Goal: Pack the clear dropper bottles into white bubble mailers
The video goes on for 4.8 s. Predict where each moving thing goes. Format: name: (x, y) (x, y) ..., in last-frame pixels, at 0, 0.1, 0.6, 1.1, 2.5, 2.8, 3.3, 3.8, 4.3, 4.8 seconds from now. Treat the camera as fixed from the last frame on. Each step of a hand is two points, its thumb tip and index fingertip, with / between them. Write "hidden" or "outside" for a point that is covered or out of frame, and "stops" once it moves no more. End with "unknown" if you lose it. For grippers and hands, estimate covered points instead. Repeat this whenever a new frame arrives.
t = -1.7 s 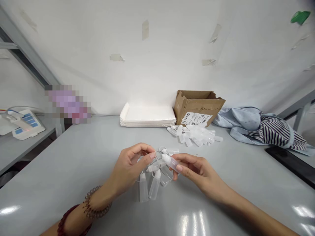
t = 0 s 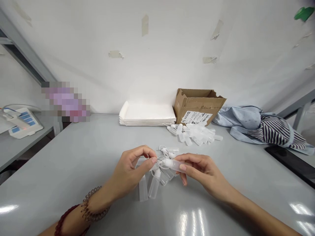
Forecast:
clear dropper bottle: (175, 165) (175, 165) (175, 164) (176, 164) (181, 167) (180, 170) (181, 160) (180, 159) (178, 162) (177, 162)
left hand: (156, 157)/(155, 163) (156, 158)/(155, 164) (156, 157)/(156, 163) (156, 158)/(156, 163) (160, 167)/(159, 173) (162, 168)/(161, 175) (159, 160)/(159, 162) (160, 157)/(160, 163) stops
right hand: (179, 165)/(170, 162) (179, 165)/(170, 162) (180, 163)/(170, 161) (181, 163)/(171, 161) (183, 165)/(176, 169) (180, 168)/(173, 171) (185, 158)/(176, 160) (184, 156)/(175, 158) (181, 160)/(172, 161) (181, 160)/(171, 161)

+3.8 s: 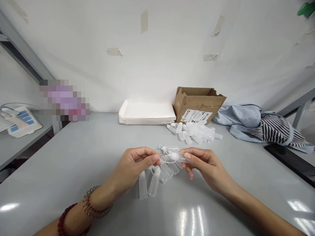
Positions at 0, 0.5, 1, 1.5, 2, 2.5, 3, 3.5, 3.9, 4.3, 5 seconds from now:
clear dropper bottle: (180, 157) (177, 161) (177, 161) (177, 160) (177, 160) (177, 161) (176, 161) (178, 159) (177, 160) (176, 161) (177, 163)
left hand: (160, 155)/(160, 161) (160, 154)/(159, 163) (160, 154)/(159, 163) (160, 154)/(159, 162) (160, 154)/(159, 162) (160, 153)/(159, 162) (160, 157)/(160, 163) (159, 155)/(161, 157) (159, 156)/(160, 164) (159, 158)/(160, 166) (160, 161)/(162, 170)
right hand: (184, 155)/(175, 157) (181, 158)/(171, 159) (181, 158)/(171, 159) (181, 158)/(171, 159) (181, 159)/(172, 161) (180, 157)/(171, 159) (180, 159)/(171, 157) (182, 158)/(172, 155) (182, 160)/(171, 157) (181, 162)/(171, 157) (182, 164)/(171, 160)

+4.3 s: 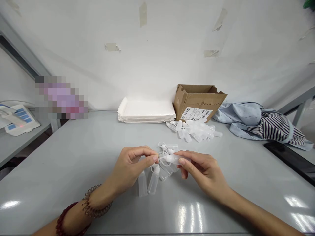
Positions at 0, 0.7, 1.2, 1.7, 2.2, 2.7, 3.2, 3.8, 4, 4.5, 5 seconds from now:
left hand: (158, 156)/(160, 164) (160, 159)/(161, 168) (159, 159)/(162, 163) (159, 162)/(163, 167) (160, 162)/(164, 160) (161, 165)/(167, 170) (161, 164)/(166, 167) (143, 153)/(154, 146) (143, 153)/(153, 146) (144, 151)/(152, 143) (147, 147)/(151, 143)
right hand: (181, 160)/(171, 155) (181, 162)/(171, 158) (180, 160)/(171, 160) (180, 161)/(170, 161) (183, 159)/(173, 158) (181, 164)/(170, 161) (180, 164)/(171, 161) (174, 167)/(168, 159) (181, 152)/(175, 150) (189, 140)/(185, 140) (192, 138)/(188, 138)

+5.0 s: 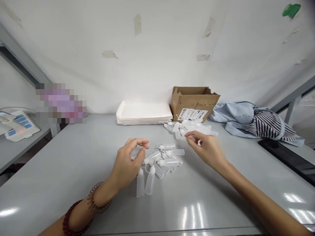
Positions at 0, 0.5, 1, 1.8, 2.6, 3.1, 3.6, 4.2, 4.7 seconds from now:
clear dropper bottle: (192, 138) (176, 147) (175, 149) (173, 157) stops
left hand: (145, 148)/(148, 144) (153, 153)/(156, 146) (150, 150)/(154, 150) (152, 152)/(156, 155) (152, 153)/(157, 156) (153, 155)/(158, 158) (154, 157)/(159, 161) (153, 152)/(155, 158) (153, 155)/(155, 160)
right hand: (188, 138)/(185, 138) (181, 147)/(177, 144) (180, 149)/(174, 147) (177, 155)/(171, 155) (177, 156)/(171, 157) (175, 157)/(171, 157) stops

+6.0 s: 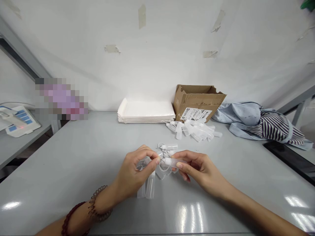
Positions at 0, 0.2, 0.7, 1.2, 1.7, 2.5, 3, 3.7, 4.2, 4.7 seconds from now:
clear dropper bottle: (174, 163) (174, 162) (174, 163) (172, 162) (167, 182) stops
clear dropper bottle: hidden hidden hidden hidden (215, 131) (199, 130) (186, 148) (182, 154) (180, 156) (181, 157)
left hand: (158, 159)/(159, 165) (158, 159)/(159, 166) (159, 160)/(160, 167) (155, 159)/(156, 167) (153, 153)/(154, 159) (158, 157)/(162, 158) (170, 173)/(173, 174) (157, 155)/(163, 159) (159, 158)/(165, 159) (160, 160)/(166, 162)
right hand: (176, 162)/(170, 161) (175, 163)/(169, 162) (175, 164)/(170, 162) (195, 135)/(191, 139) (210, 129)/(208, 128) (200, 134)/(199, 128) (187, 154)/(187, 147) (188, 157)/(184, 151) (187, 160)/(181, 153) (191, 162)/(180, 156)

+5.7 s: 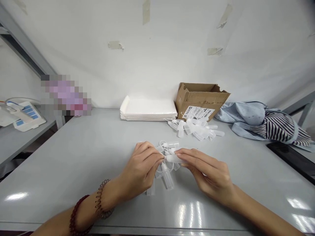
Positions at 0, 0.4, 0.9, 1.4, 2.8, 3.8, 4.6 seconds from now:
clear dropper bottle: (177, 159) (179, 154) (179, 155) (178, 158) (166, 164) (166, 164) hidden
clear dropper bottle: hidden hidden hidden hidden (212, 122) (188, 143) (182, 154)
left hand: (160, 159)/(166, 161) (161, 157)/(166, 155) (160, 157)/(165, 158) (160, 158)/(165, 160) (151, 143)/(151, 152) (163, 156)/(167, 161) (160, 155)/(165, 156)
right hand: (189, 162)/(176, 157) (189, 158)/(179, 152) (188, 159)/(179, 152) (185, 160)/(177, 153) (212, 125)/(209, 120) (193, 141)/(185, 143) (187, 150)/(179, 151)

